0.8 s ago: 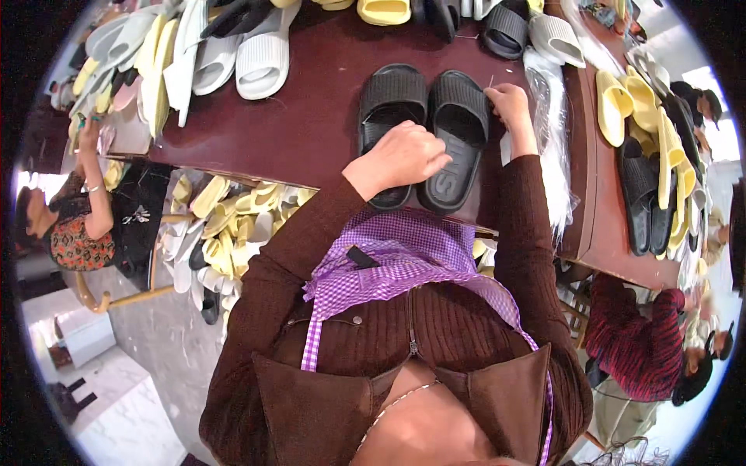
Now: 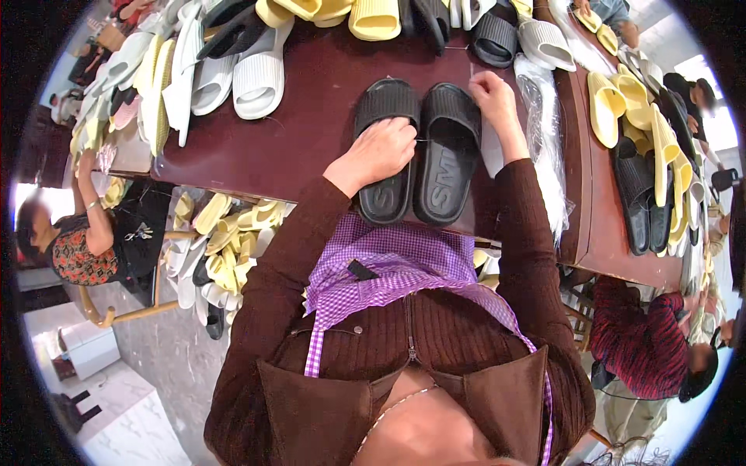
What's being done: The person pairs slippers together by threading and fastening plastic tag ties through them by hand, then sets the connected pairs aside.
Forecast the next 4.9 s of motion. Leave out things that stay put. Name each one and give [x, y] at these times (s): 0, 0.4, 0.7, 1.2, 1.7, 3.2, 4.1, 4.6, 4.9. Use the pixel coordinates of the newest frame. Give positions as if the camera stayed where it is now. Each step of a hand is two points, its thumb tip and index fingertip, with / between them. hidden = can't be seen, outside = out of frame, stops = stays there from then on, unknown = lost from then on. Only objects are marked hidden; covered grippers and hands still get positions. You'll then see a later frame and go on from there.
black slipper: [386, 149] [388, 150] [386, 148] [383, 177] [388, 184] [388, 184] [388, 184] [390, 167] [386, 161]
black slipper: [448, 153] [448, 153] [448, 153] [442, 185] [442, 193] [442, 193] [442, 193] [450, 183] [445, 177]
thin plastic tag tie: [471, 75] [386, 79] [410, 80] [431, 80] [447, 84] [445, 96] [445, 103] [436, 111] [426, 105]
left hand: [413, 147]/[406, 144] [412, 143]/[407, 140] [411, 144]/[407, 137] [433, 94]/[436, 88] [433, 86]/[436, 88] [437, 97]/[437, 94] [440, 104]/[442, 102] [342, 80]/[341, 75] [338, 94]/[340, 87]
right hand: [471, 84]/[472, 82] [399, 78]/[396, 74] [423, 74]/[421, 71] [435, 83]/[434, 75] [454, 98]/[455, 94] [451, 104]/[453, 102] [447, 109]/[448, 103] [421, 181]/[441, 185] [413, 153]/[431, 163]

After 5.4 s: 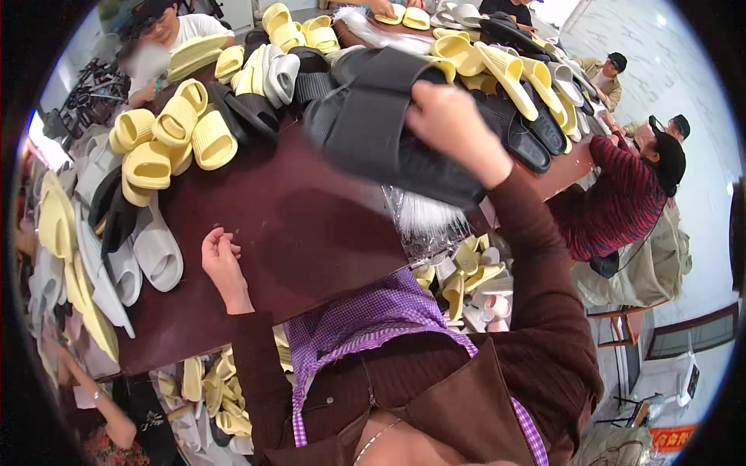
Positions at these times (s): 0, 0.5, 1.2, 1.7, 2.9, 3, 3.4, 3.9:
black slipper: [390, 149] [440, 127] [433, 123] [462, 118] [496, 107] stops
black slipper: [408, 87] [488, 89] [481, 96] [506, 91] [520, 89] [517, 87] [522, 92] [522, 92]
right hand: [410, 106]/[423, 105] [472, 106]/[475, 90] [443, 109]/[426, 88] [473, 104]/[465, 94] [516, 96]/[503, 83] [515, 97]/[503, 82] [522, 111]/[510, 93] [388, 255]/[374, 243]

